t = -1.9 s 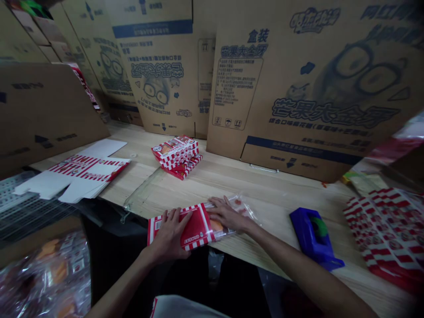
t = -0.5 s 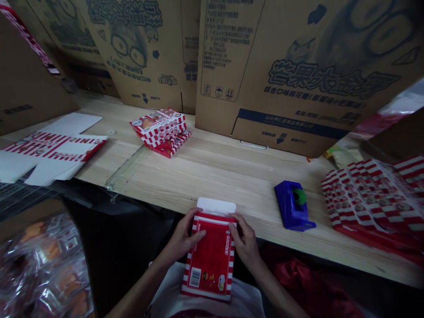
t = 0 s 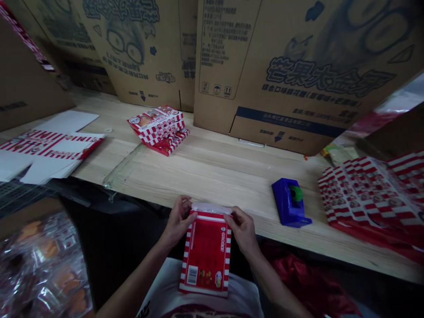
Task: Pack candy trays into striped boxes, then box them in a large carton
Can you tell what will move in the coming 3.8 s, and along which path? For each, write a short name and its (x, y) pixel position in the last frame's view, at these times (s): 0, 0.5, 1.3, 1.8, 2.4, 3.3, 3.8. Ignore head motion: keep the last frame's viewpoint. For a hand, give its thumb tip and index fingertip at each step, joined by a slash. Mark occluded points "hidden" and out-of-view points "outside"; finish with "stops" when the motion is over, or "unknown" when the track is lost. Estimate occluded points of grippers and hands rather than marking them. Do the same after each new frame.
small red striped candy box: (207, 251) (205, 255) (207, 255) (213, 255) (215, 256) (223, 269) (220, 267)
left hand: (198, 212)/(195, 204) (198, 216)/(199, 216) (201, 220)/(204, 215) (209, 216)/(205, 217) (216, 219)/(212, 220) (228, 223)/(224, 223) (225, 224)/(222, 227)
right hand: (224, 215)/(225, 210) (219, 218)/(219, 217) (227, 222)/(225, 221) (302, 214)/(300, 216) (312, 220)/(308, 222) (235, 229)/(239, 232) (226, 231)/(231, 225)

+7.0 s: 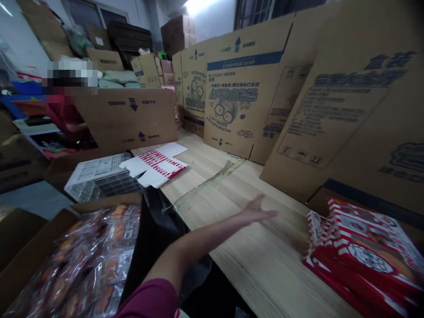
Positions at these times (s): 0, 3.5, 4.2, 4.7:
large red and white striped carton: (156, 163) (167, 166) (171, 152) (183, 177)
left hand: (280, 213)/(266, 196) (188, 182)/(189, 178) (172, 141)/(176, 139) (205, 69)/(215, 80)

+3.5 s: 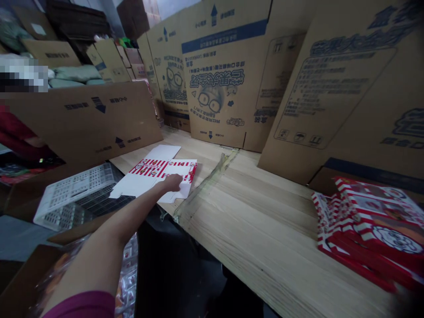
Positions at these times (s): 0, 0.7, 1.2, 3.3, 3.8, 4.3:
large red and white striped carton: (156, 172) (152, 162) hidden hidden hidden hidden
left hand: (184, 186)/(183, 181) (156, 145)/(160, 142) unknown

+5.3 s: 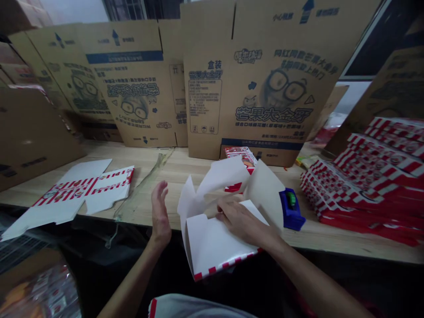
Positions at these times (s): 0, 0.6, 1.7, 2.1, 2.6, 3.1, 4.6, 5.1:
large red and white striped carton: (225, 221) (229, 217) (224, 238) (220, 247) (222, 250) (227, 242) (213, 246) (156, 261)
left hand: (160, 215)/(161, 183) (204, 209)/(204, 186) (204, 213)/(207, 196) (205, 213)/(204, 194) (196, 200)/(195, 176) (216, 266)/(227, 225) (193, 270)/(199, 268) unknown
right hand: (220, 214)/(221, 218) (230, 222)/(225, 223) (266, 171)/(244, 182) (217, 217)/(211, 192) (217, 200)/(215, 190) (222, 204)/(211, 200) (217, 230)/(212, 196) (188, 198)/(180, 182)

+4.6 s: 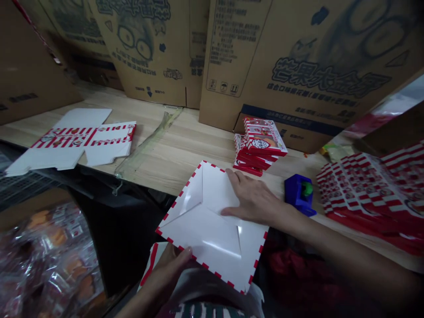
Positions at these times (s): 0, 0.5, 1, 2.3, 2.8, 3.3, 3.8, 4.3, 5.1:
large red and white striped carton: (215, 223) (155, 232) (188, 140) (205, 133) stops
stack of striped candy boxes: (262, 141) (262, 141) (262, 141) (267, 142) (257, 183) (226, 185) (233, 187) (228, 186) (229, 186)
right hand: (223, 209)/(223, 173) (209, 187)/(194, 154) (185, 173)/(173, 159) (277, 145)/(267, 155) (281, 197)/(287, 163) (246, 204)/(240, 165) (279, 184)/(259, 171) (235, 207)/(228, 164) (234, 203)/(227, 167)

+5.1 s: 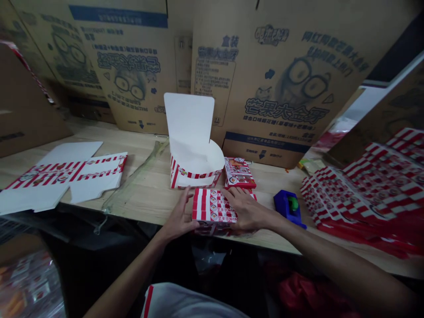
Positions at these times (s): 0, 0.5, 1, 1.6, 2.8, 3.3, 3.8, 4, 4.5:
large red and white striped carton: (194, 160) (189, 159) (185, 166) (184, 160) (191, 165) (182, 167) (188, 170) stops
stack of striped candy boxes: (222, 210) (223, 142) (186, 144) (249, 186) (249, 203) (175, 132) (182, 173) (187, 172) (186, 169)
left hand: (201, 222)/(191, 185) (183, 177)/(183, 179) (173, 185)/(170, 183) (232, 212)/(218, 167) (185, 176)/(182, 161) (161, 175)/(163, 167) (171, 185)/(161, 170) (170, 189)/(169, 186) (197, 206)/(197, 204)
right hand: (229, 228)/(218, 191) (239, 148)/(234, 118) (196, 143)/(194, 125) (256, 203)/(254, 184) (262, 215)/(247, 178) (190, 151)/(196, 116) (193, 184)/(188, 162) (184, 181)/(186, 164) (189, 162)/(195, 153)

